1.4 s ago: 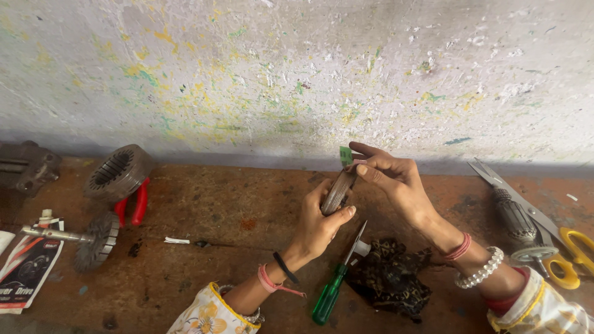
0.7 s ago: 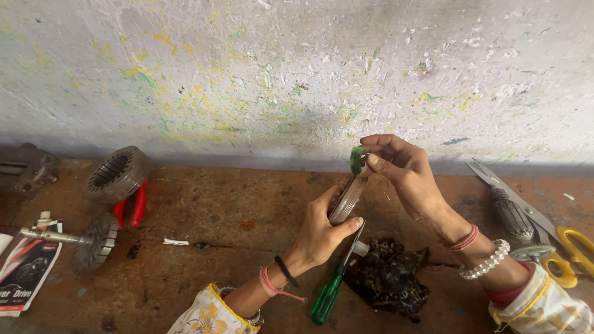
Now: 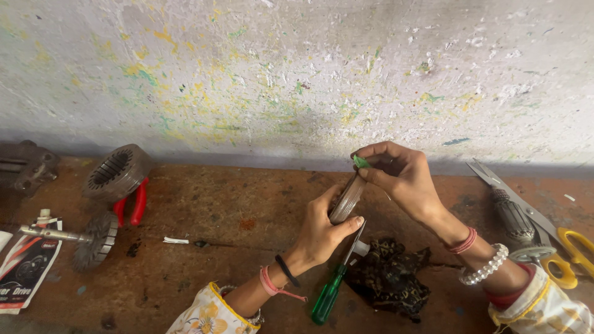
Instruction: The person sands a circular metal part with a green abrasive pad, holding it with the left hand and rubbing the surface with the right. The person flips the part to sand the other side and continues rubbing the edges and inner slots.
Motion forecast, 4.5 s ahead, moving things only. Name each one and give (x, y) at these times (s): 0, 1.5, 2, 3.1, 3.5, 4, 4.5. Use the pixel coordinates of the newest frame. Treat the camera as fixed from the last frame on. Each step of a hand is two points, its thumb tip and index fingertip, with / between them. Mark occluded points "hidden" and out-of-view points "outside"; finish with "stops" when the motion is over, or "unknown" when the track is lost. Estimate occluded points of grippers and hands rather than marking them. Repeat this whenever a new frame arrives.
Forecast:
thin circular metal part: (347, 199) (334, 196) (334, 199) (339, 191) (337, 189) (336, 190) (340, 192)
green and maroon abrasive strip: (361, 163) (380, 190) (381, 200) (385, 167) (375, 154) (363, 162) (359, 146)
left hand: (360, 220)/(356, 199) (350, 212)/(344, 199) (352, 216)/(348, 195) (349, 215)/(348, 197) (346, 212)/(345, 195) (345, 210)/(345, 196) (350, 215)/(348, 199)
right hand: (364, 174)/(359, 156) (351, 184)/(350, 175) (347, 188)/(346, 180) (366, 161)/(363, 159) (369, 161)/(368, 150) (364, 168)/(365, 161) (364, 166)/(359, 158)

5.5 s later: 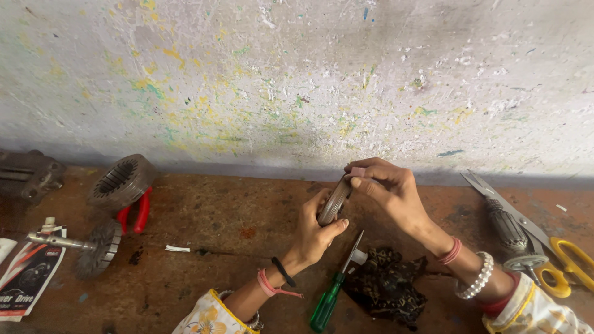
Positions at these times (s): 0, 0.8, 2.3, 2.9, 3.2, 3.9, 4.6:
green and maroon abrasive strip: (358, 173) (347, 170) (358, 166) (358, 158) (347, 174) (345, 172) (341, 174)
right hand: (356, 184)/(349, 177) (352, 190)/(342, 185) (362, 174)/(358, 161) (356, 183)/(346, 172) (357, 185)/(349, 173) (352, 181)/(343, 171) (349, 182)/(341, 173)

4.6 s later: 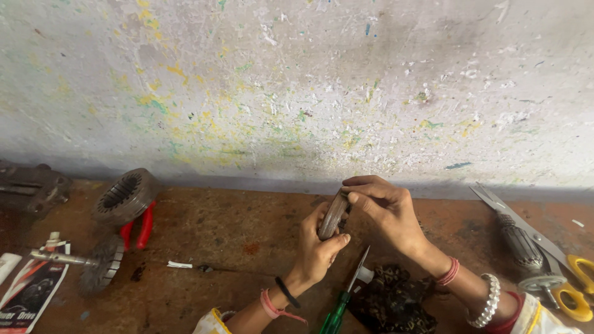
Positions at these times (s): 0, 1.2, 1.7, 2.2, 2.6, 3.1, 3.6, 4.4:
thin circular metal part: (334, 214) (331, 226) (329, 222) (334, 217) (333, 218) (330, 226) (328, 228) (326, 229)
right hand: (354, 199)/(346, 190) (339, 226)/(335, 211) (341, 213)/(335, 201) (348, 201)/(339, 196) (348, 204)/(343, 203) (345, 213)/(338, 202) (335, 223)/(331, 213) (338, 226)/(334, 216)

